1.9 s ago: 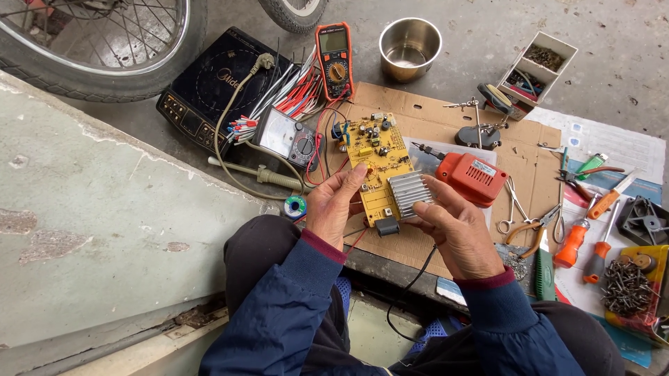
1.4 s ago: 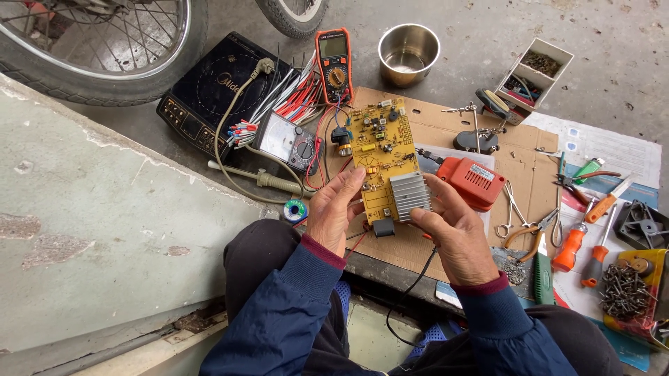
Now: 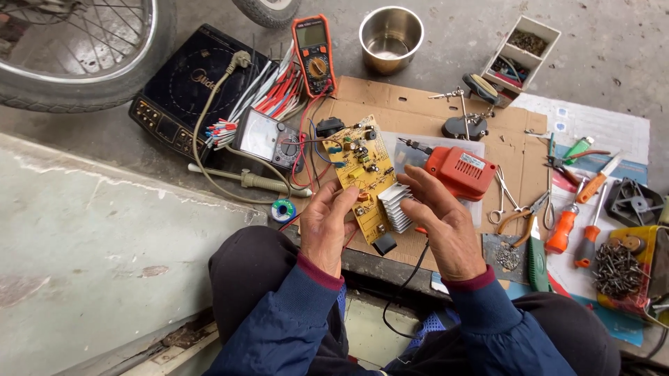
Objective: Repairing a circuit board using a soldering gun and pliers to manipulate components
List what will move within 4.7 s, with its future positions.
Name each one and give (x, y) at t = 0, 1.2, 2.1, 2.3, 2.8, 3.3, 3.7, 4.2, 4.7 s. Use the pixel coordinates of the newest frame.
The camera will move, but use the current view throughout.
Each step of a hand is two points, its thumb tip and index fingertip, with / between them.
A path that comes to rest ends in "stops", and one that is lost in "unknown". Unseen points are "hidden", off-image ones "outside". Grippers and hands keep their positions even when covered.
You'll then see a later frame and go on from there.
yellow circuit board with heatsink: (367, 183) (380, 175) (375, 180) (373, 182) (377, 196) (375, 199) (374, 201) (372, 203) (369, 209)
left hand: (356, 189)/(355, 181) (368, 194)/(372, 182) (357, 192)/(364, 186) (361, 189)/(365, 189) (372, 193)/(369, 191) (379, 192)/(368, 189) (382, 197)/(369, 191) (377, 200)/(365, 191) (377, 200)/(362, 189)
right hand: (401, 204)/(410, 167) (408, 187)/(408, 171) (406, 191)/(407, 174) (399, 188)/(406, 172) (401, 199)/(407, 177) (397, 205)/(405, 183) (397, 208)/(405, 184) (394, 210)/(402, 187) (391, 212)/(396, 192)

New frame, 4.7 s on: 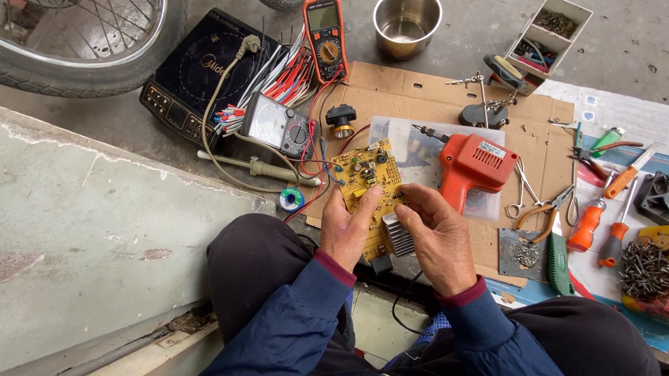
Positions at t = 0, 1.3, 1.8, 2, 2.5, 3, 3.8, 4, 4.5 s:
yellow circuit board with heatsink: (374, 201) (374, 205) (375, 203) (375, 203) (376, 204) (378, 204) (398, 213) (399, 201) (397, 169)
left hand: (383, 192)/(367, 180) (383, 191)/(370, 184) (384, 191)/(373, 184) (384, 192)/(374, 183) (383, 193)/(372, 184) (388, 194)/(376, 186) (412, 206)/(400, 180) (416, 195)/(395, 158) (389, 210)/(393, 201)
right hand: (397, 204)/(403, 183) (390, 213)/(398, 190) (390, 213)/(398, 191) (390, 214)/(399, 190) (390, 214)/(399, 191) (391, 213)/(400, 192) (453, 185)/(444, 177) (455, 183)/(447, 177) (450, 191)/(445, 180)

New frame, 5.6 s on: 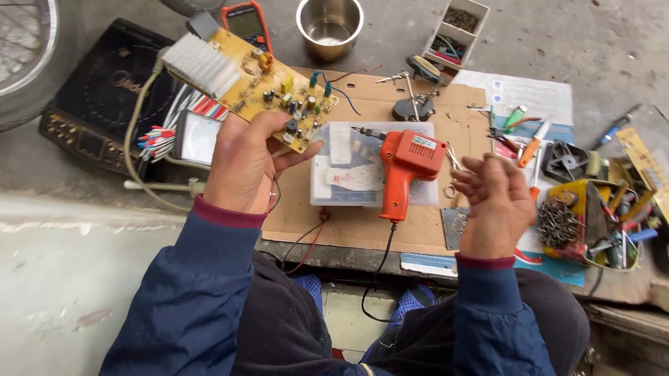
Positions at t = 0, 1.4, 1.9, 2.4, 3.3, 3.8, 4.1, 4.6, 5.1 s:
yellow circuit board with heatsink: (251, 84) (350, 90) (363, 90) (376, 92) (380, 89) (378, 88) (379, 87) (379, 88) (382, 81)
orange-handled long-nose pliers: hidden (516, 184) (518, 176) (419, 216) (428, 208) (430, 209) (429, 208) (428, 207) (434, 209)
left hand: (287, 110)/(278, 101) (372, 125)/(366, 110) (365, 121)/(368, 105) (375, 126)/(383, 108) (380, 130)/(385, 107) (380, 132)/(385, 105) (380, 131)/(384, 107) (379, 129)/(386, 107) (387, 130)/(389, 106)
right hand: (497, 162)/(493, 159) (529, 174)/(532, 178) (497, 191)/(473, 182) (412, 234)/(405, 243) (418, 221)/(419, 194) (420, 224)/(421, 198) (420, 224)/(420, 199) (421, 224)/(416, 200) (426, 224)/(418, 205)

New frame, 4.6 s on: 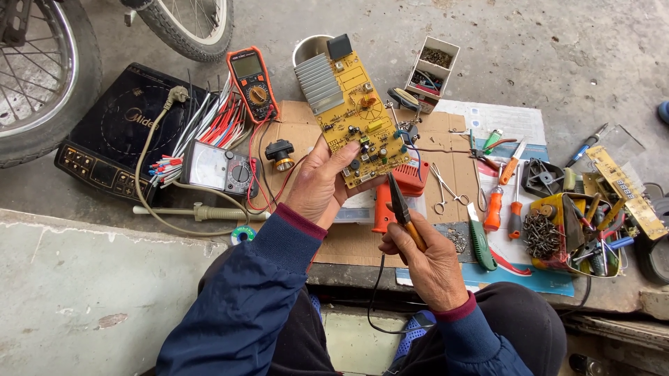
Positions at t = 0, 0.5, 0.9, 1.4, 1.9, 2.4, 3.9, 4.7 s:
yellow circuit board with heatsink: (350, 113) (352, 107) (366, 110) (386, 147) (383, 153) (381, 153) (349, 144) (337, 139)
orange-handled long-nose pliers: (405, 219) (409, 220) (442, 239) (415, 255) (404, 255) (401, 255) (407, 248) (387, 235)
left hand: (352, 147)/(358, 129) (358, 148)/(360, 127) (358, 149)/(362, 128) (357, 152)/(368, 132) (356, 151)/(370, 143) (356, 149)/(365, 138) (340, 152)/(342, 140) (330, 157)/(330, 143)
right hand: (395, 232)/(392, 212) (399, 232)/(393, 216) (436, 253)/(424, 260) (414, 263)/(403, 275) (403, 262)/(395, 274) (399, 259)/(396, 281) (408, 258)/(390, 252) (383, 247)/(374, 234)

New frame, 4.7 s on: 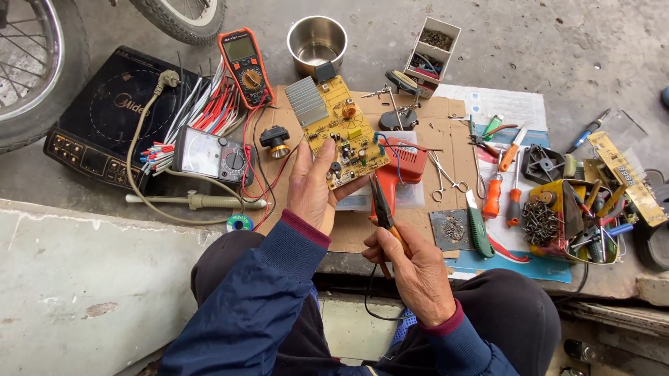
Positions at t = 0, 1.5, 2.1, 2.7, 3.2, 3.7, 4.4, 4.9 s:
yellow circuit board with heatsink: (337, 125) (334, 127) (334, 126) (333, 127) (335, 125) (337, 125) (340, 139) (341, 137)

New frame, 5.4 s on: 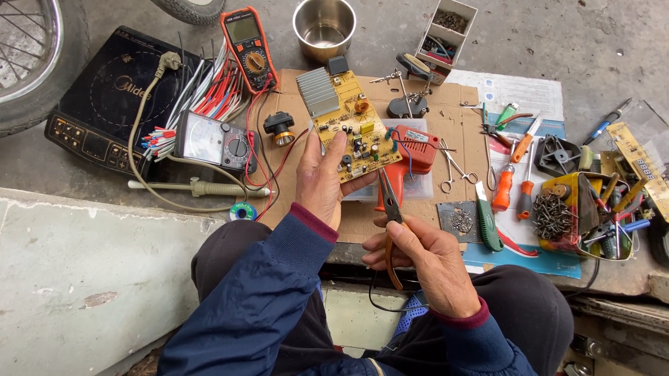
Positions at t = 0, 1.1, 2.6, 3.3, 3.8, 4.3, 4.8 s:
yellow circuit board with heatsink: (347, 122) (342, 172) (340, 165) (343, 166) (345, 165) (345, 162) (346, 158)
orange-handled long-nose pliers: (395, 221) (390, 249) (378, 245) (378, 245) (384, 245) stops
left hand: (342, 137)/(339, 122) (346, 195)/(345, 185) (357, 203)/(314, 174) (359, 203)/(316, 174) (357, 202)/(340, 183) stops
right hand: (398, 225)/(378, 222) (386, 257)/(373, 255) (375, 248)/(365, 246) (374, 250)/(366, 248) (380, 253)/(374, 249) (383, 252)/(383, 244) (382, 251)/(383, 243)

